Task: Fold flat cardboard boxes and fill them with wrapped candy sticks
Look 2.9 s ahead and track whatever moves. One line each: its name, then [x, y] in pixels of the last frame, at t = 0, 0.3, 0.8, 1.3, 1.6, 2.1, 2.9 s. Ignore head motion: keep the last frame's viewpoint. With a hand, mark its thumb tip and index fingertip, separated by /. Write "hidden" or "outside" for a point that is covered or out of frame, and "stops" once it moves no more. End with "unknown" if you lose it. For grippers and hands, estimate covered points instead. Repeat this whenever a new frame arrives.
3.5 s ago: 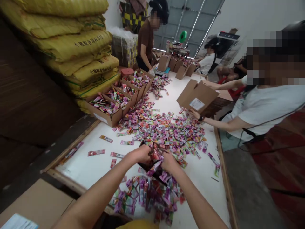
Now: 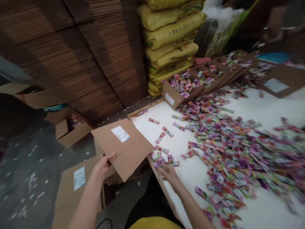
small brown cardboard box with white label: [123, 146] [148, 147] [198, 181] [196, 188] [198, 192] [197, 197] [194, 199]
left hand: [114, 154]/[112, 152] [132, 162]/[127, 161] [190, 147]/[179, 138] [189, 155]/[186, 148] [185, 176]/[194, 173] [185, 190]/[190, 178] [183, 194]/[186, 177]
right hand: [158, 169]/[160, 165] [190, 169]/[189, 160] [245, 228]/[245, 223] [223, 220]/[240, 201] [210, 202]/[230, 205] [222, 217]/[223, 216] [213, 208]/[214, 191]

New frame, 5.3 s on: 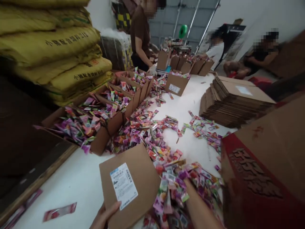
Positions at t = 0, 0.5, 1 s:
small brown cardboard box with white label: [130, 184] outside hidden
left hand: [120, 199]/[119, 193] outside unknown

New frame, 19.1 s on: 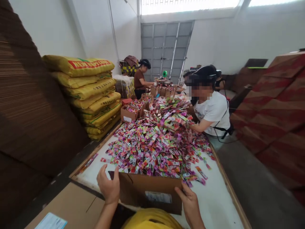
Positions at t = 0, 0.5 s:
small brown cardboard box with white label: [148, 191] [153, 183]
left hand: [118, 165]/[108, 163] [135, 169]/[128, 159]
right hand: [174, 187]/[174, 187] [178, 176]/[178, 173]

